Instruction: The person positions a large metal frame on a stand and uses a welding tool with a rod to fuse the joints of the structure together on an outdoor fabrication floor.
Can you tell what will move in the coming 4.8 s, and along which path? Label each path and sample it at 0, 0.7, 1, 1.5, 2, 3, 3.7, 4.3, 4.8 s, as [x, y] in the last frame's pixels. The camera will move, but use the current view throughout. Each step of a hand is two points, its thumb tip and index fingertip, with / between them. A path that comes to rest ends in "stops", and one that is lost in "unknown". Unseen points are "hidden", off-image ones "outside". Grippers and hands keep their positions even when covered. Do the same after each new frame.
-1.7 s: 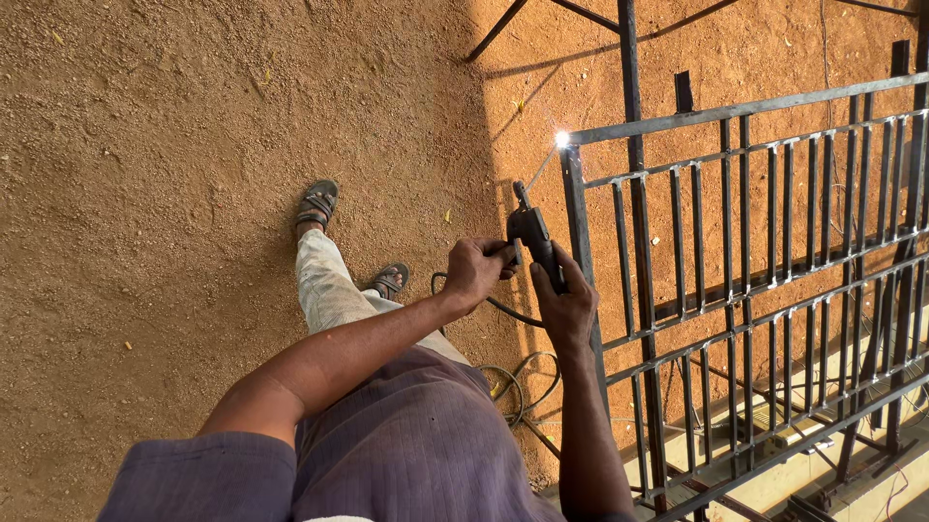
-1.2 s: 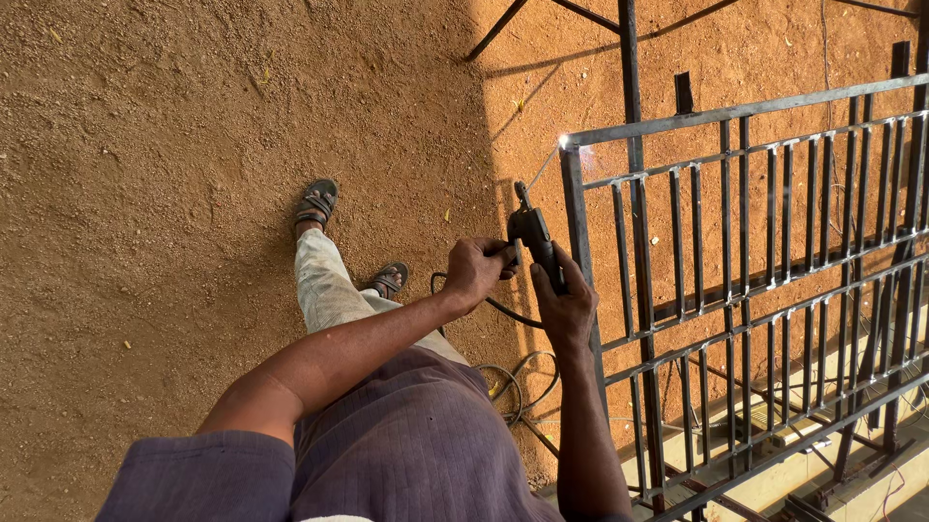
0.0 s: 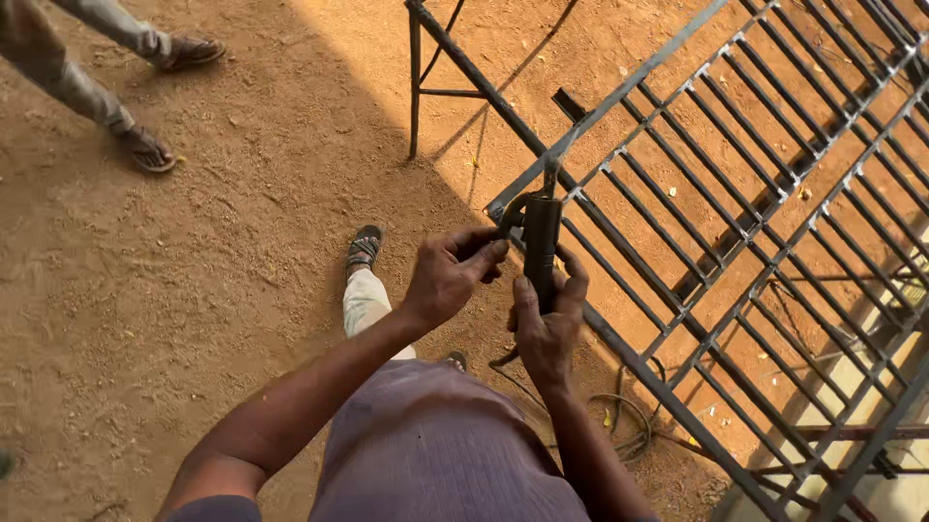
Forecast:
black welding electrode holder with rod: [540, 236] [540, 130] [532, 133] [515, 135] [504, 135] [501, 130] stops
left hand: [500, 248]/[506, 237] [494, 116]/[496, 128] [494, 109]/[495, 123] [481, 108]/[476, 128] [473, 108]/[469, 126] [473, 100]/[469, 121] stops
right hand: [523, 283]/[558, 250] [505, 148]/[552, 143] [508, 139]/[548, 151] [488, 124]/[524, 155] [475, 125]/[508, 162] [471, 120]/[506, 158] [467, 123]/[504, 157] stops

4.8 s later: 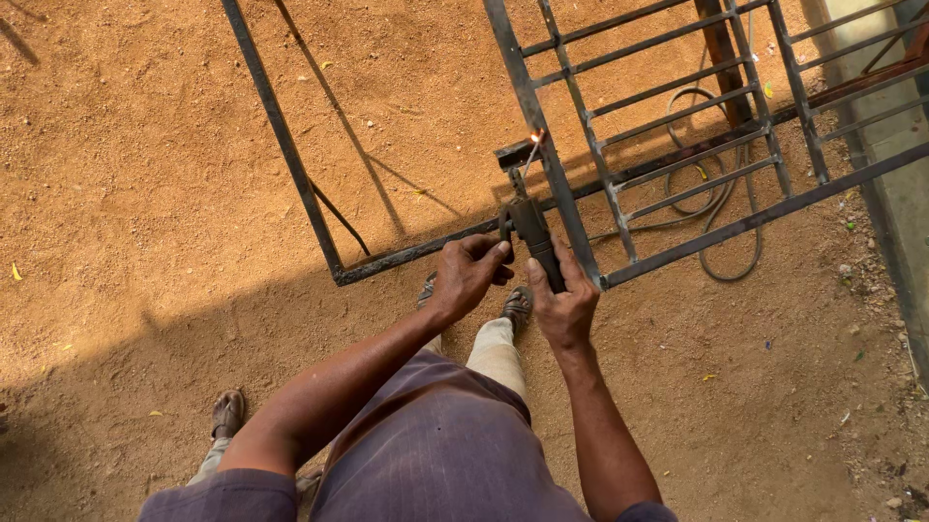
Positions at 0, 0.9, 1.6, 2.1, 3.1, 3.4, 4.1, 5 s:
black welding electrode holder with rod: [531, 231] [522, 232] [515, 232] [511, 233] [512, 231] [515, 227] [520, 227] [526, 222]
right hand: [531, 262]/[553, 235] [525, 260]/[545, 234] [519, 261]/[538, 231] [516, 262]/[533, 232] [518, 260]/[537, 231] [519, 256]/[540, 230] [520, 253]/[542, 228] [525, 251]/[547, 226]

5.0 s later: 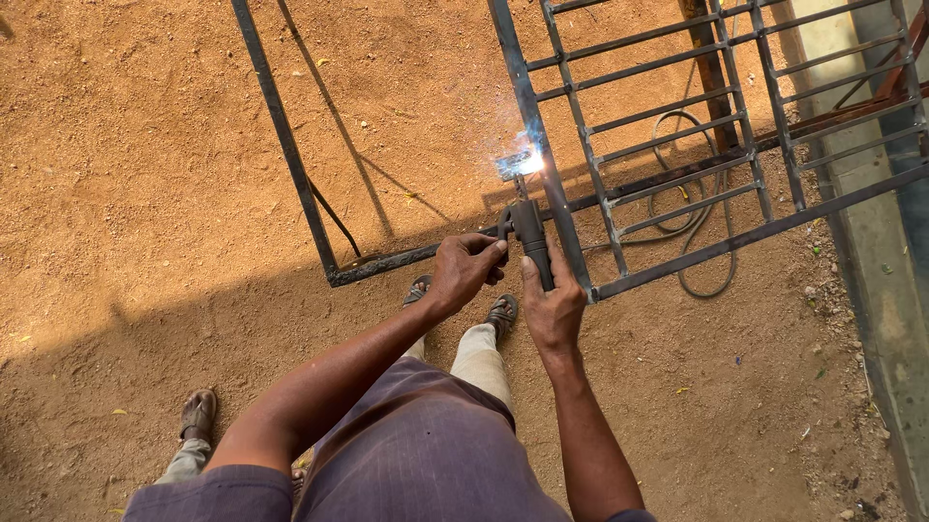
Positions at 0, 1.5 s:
black welding electrode holder with rod: [528, 232] [688, 238]
left hand: [500, 244]/[501, 248] [681, 273]/[664, 271]
right hand: [527, 261]/[550, 237] [676, 273]/[665, 263]

